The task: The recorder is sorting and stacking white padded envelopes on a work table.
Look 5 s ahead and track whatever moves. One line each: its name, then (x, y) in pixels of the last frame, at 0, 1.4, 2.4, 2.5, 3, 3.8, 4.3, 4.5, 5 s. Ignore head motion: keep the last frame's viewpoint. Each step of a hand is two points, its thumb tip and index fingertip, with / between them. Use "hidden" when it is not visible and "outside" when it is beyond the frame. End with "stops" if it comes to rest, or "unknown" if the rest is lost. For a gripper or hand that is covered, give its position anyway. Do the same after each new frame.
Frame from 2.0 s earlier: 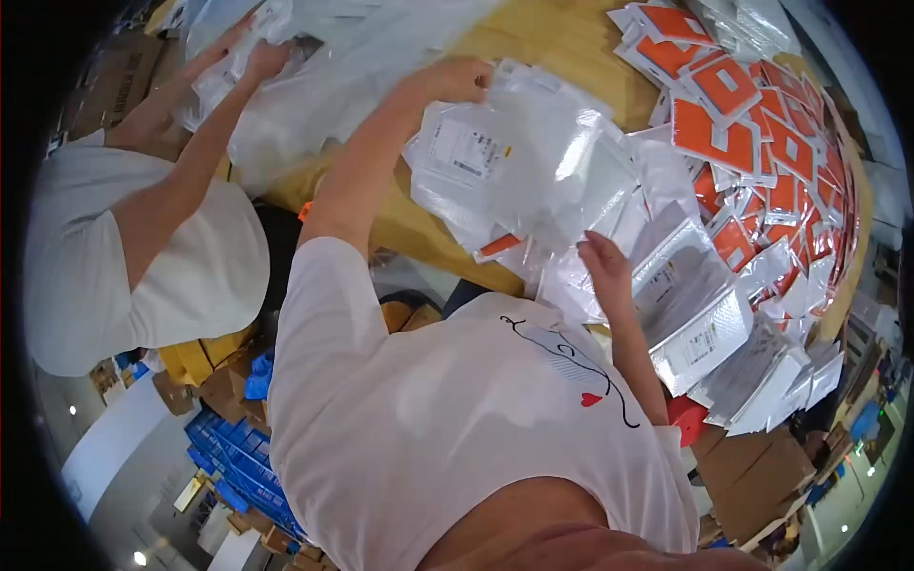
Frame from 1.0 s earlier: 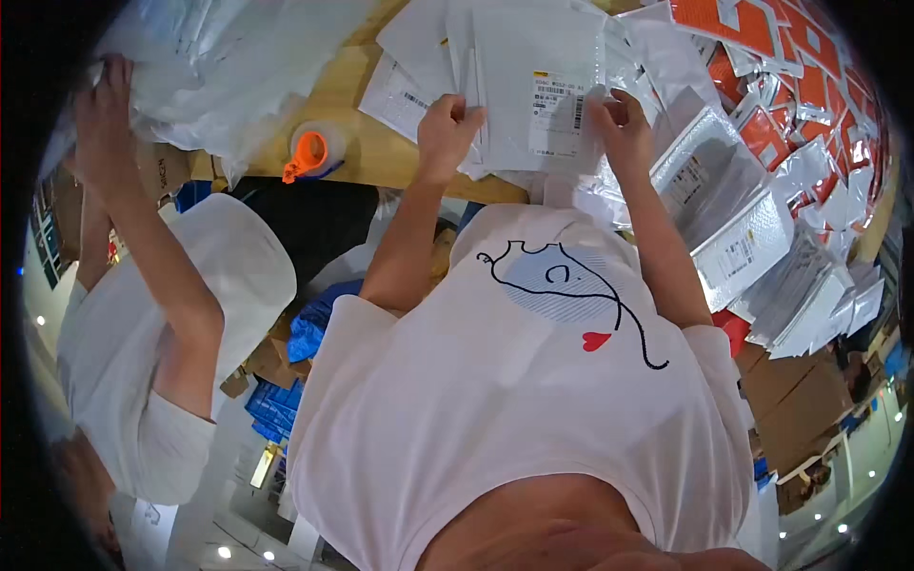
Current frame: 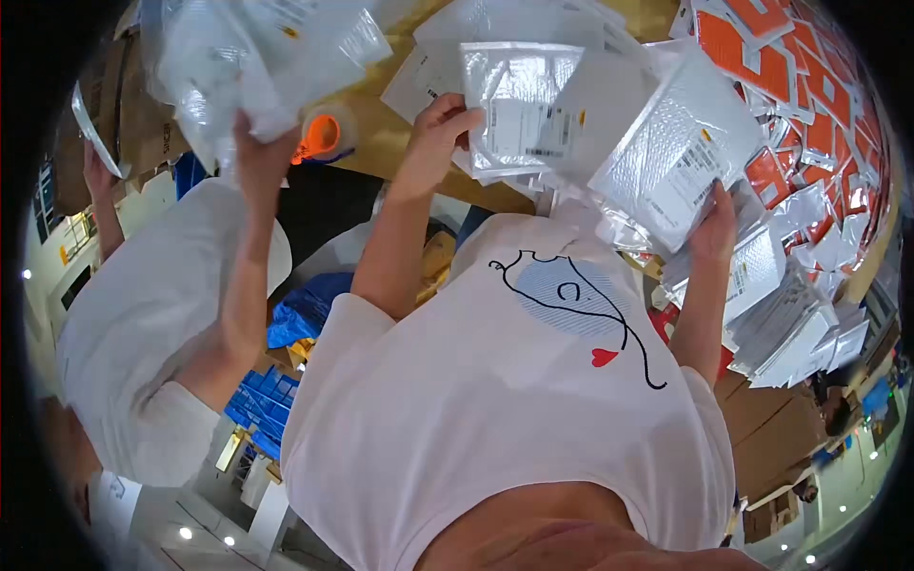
stack of white padded envelopes: (678, 150) (693, 165) (648, 163) (642, 162) (642, 163) (649, 164) (655, 174) (656, 184) (653, 171)
white padded envelope: (521, 107) (600, 110) (644, 158) (641, 157) (638, 159) (648, 161) (655, 174) (656, 184) hidden
white padded envelope: hidden hidden (491, 120) (491, 120) (491, 120) (530, 100) (574, 111) (601, 110) (633, 156)
left hand: (477, 131)/(480, 126) (533, 135)/(539, 131) (590, 218)/(606, 207) (592, 224)/(606, 213) (589, 224)/(602, 215) (555, 158)/(550, 126) (537, 84)/(533, 55) (547, 103)/(543, 93) (585, 154)/(578, 151)
right hand: (715, 187)/(707, 176) (700, 191)/(705, 175) (683, 182)/(675, 177) (685, 179)/(672, 175) (690, 178)/(672, 170) (682, 180)/(681, 175) stops

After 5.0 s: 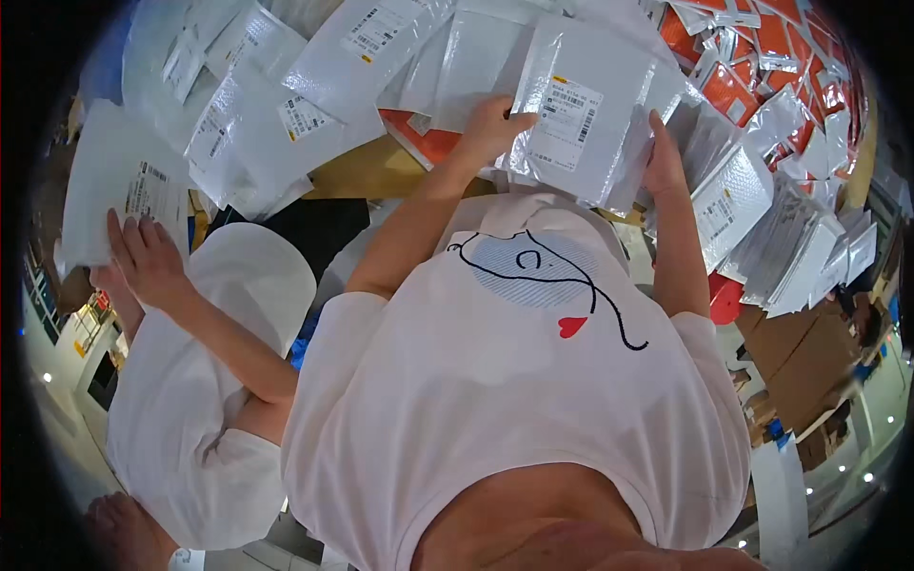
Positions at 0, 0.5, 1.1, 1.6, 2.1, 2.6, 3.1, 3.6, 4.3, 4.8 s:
stack of white padded envelopes: (607, 121) (613, 120) (627, 122) (609, 128) (607, 123) (601, 114) (616, 144) (596, 124) (596, 118) (608, 115)
white padded envelope: (583, 111) (607, 117) (624, 119) hidden hidden hidden hidden hidden hidden hidden
white padded envelope: (483, 64) (498, 72) (552, 49) (587, 119) (590, 120) (588, 115) hidden hidden hidden hidden
white padded envelope: hidden hidden (485, 65) (485, 65) (485, 65) (478, 54) (574, 106) (582, 112) (593, 116) (616, 115)
white padded envelope: hidden hidden hidden hidden hidden hidden (482, 45) (482, 45) (455, 42) (557, 85)
left hand: (531, 123)/(526, 122) (451, 86)/(435, 91) (557, 120)/(545, 119) (566, 143)/(553, 111) (561, 153)/(554, 112) (473, 123)/(481, 98) (491, 128)/(493, 123) (518, 161)/(517, 163) (427, 71)/(406, 65) (543, 138)/(545, 114)

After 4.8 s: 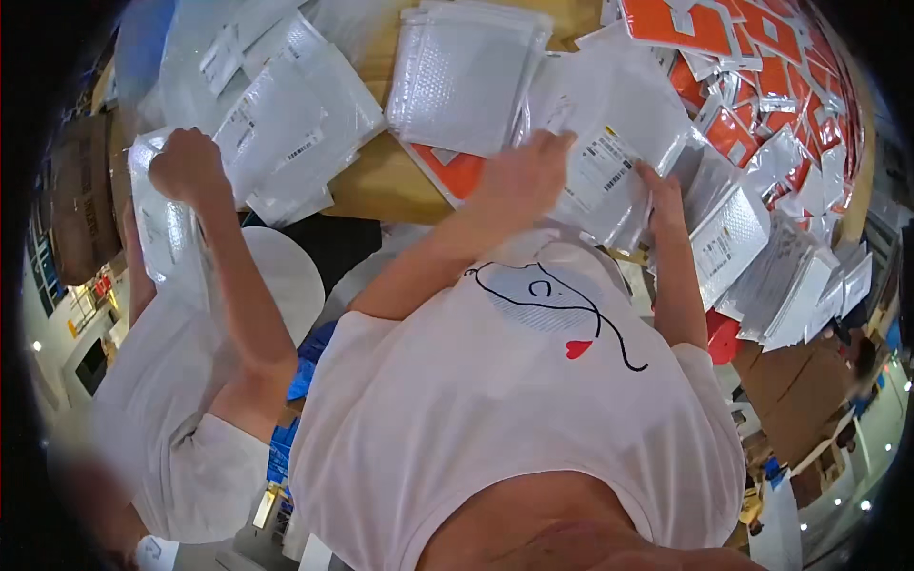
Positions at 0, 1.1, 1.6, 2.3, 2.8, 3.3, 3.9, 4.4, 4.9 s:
stack of white padded envelopes: (614, 154) (606, 159) (612, 159) (610, 152) (605, 152) (618, 159) (606, 156) (601, 154) (614, 183)
white padded envelope: (571, 121) (606, 155) (613, 156) hidden hidden hidden hidden hidden hidden
white padded envelope: (464, 83) (461, 80) (485, 85) (601, 145) (602, 149) (619, 158) hidden hidden hidden
white padded envelope: hidden hidden hidden (446, 73) (441, 72) (518, 82) (601, 151) (598, 153) hidden
white padded envelope: hidden hidden hidden hidden hidden hidden (448, 72) (448, 69) (603, 126)
left hand: (554, 171)/(557, 149) (478, 122)/(465, 109) (442, 116)/(453, 99) (542, 165)/(543, 156) (483, 103)/(467, 92) (470, 113)/(479, 107) (537, 169)/(532, 175) (463, 107)/(452, 92) (514, 141)/(518, 142)

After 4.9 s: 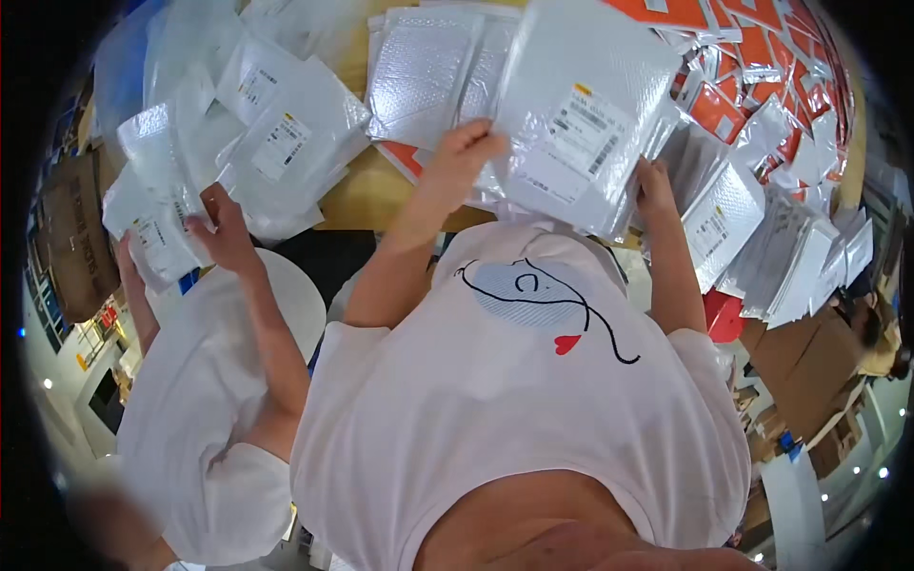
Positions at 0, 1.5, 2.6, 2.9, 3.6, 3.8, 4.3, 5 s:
stack of white padded envelopes: (604, 171) (618, 164) (594, 143) stops
white padded envelope: (424, 79) (553, 114) (591, 140) (587, 138) hidden hidden hidden hidden
white padded envelope: hidden (420, 68) (420, 68) (425, 69) (585, 143) (585, 143) (582, 139) (589, 143)
white padded envelope: hidden hidden hidden hidden (455, 70) (455, 70) (455, 63) (475, 78)
left hand: (495, 140)/(500, 140) (468, 130)/(476, 126) (482, 107)/(461, 100) (431, 106)/(421, 100) (510, 165)/(505, 170) (511, 164)/(504, 170) (481, 113)/(467, 112) (423, 127)/(437, 112)

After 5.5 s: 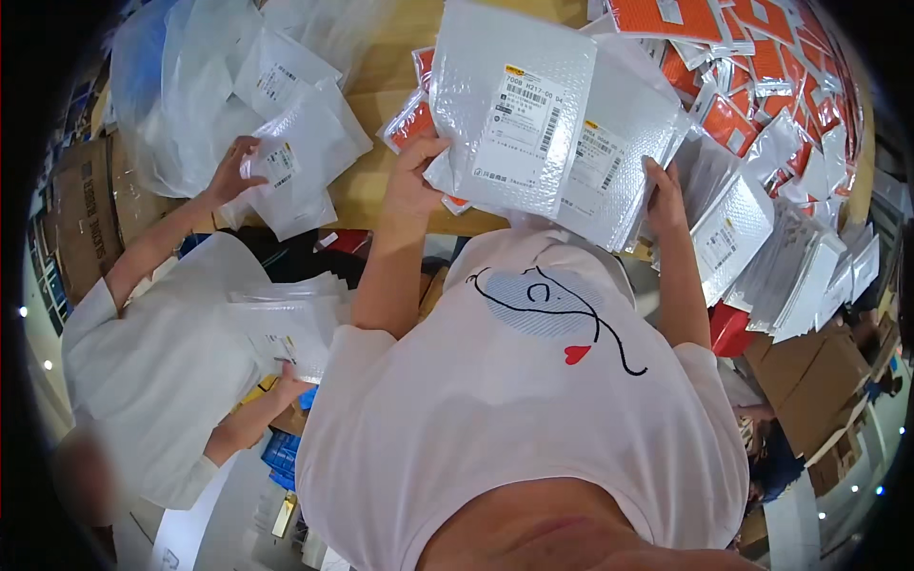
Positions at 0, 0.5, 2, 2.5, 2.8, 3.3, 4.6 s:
stack of white padded envelopes: (614, 150) (604, 149) (532, 135) (495, 129) (451, 138) (491, 97) (712, 261)
white padded envelope: (511, 111) (600, 146) hidden hidden hidden hidden hidden
left hand: (439, 148)/(458, 121) (533, 155)/(521, 134) (526, 172)/(516, 145) (482, 165)/(459, 130) (428, 169)/(411, 143) (466, 164)/(447, 125) (711, 277)/(711, 240)
right hand: (649, 167)/(649, 152) (651, 169)/(651, 154) (541, 172)/(567, 132) (458, 216)/(492, 150) (492, 165)/(526, 109) (557, 141)/(565, 100) (744, 278)/(735, 253)

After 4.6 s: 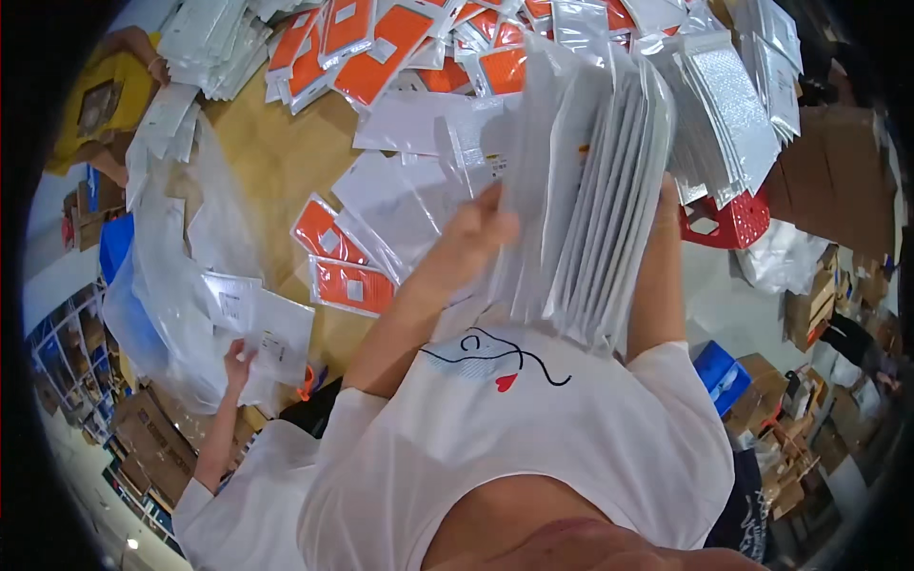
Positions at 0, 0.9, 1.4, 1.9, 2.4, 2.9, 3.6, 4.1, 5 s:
stack of white padded envelopes: (593, 197) (609, 153) (582, 138) stops
white padded envelope: (231, 303) (231, 303) (231, 303) (237, 290) (264, 250) (282, 284) (363, 200) (393, 188) (393, 214)
white padded envelope: hidden hidden hidden (199, 274) (199, 274) (199, 270) (270, 331) (360, 225) (326, 275)
left hand: (535, 230)/(540, 191) (545, 186)/(536, 181) (377, 186)/(377, 179) (234, 295)/(237, 302) (234, 274)/(215, 275) (217, 278)/(211, 272) (276, 331)/(278, 324) (306, 248)/(313, 234) (303, 299)/(303, 289)
right hand: (642, 179)/(624, 164) (662, 122)/(676, 105) (490, 154)/(484, 125) (281, 254)/(274, 236) (273, 225)/(275, 201) (300, 255)/(303, 246) (394, 171)/(395, 169) (402, 196)/(401, 193) (423, 166)/(426, 173)

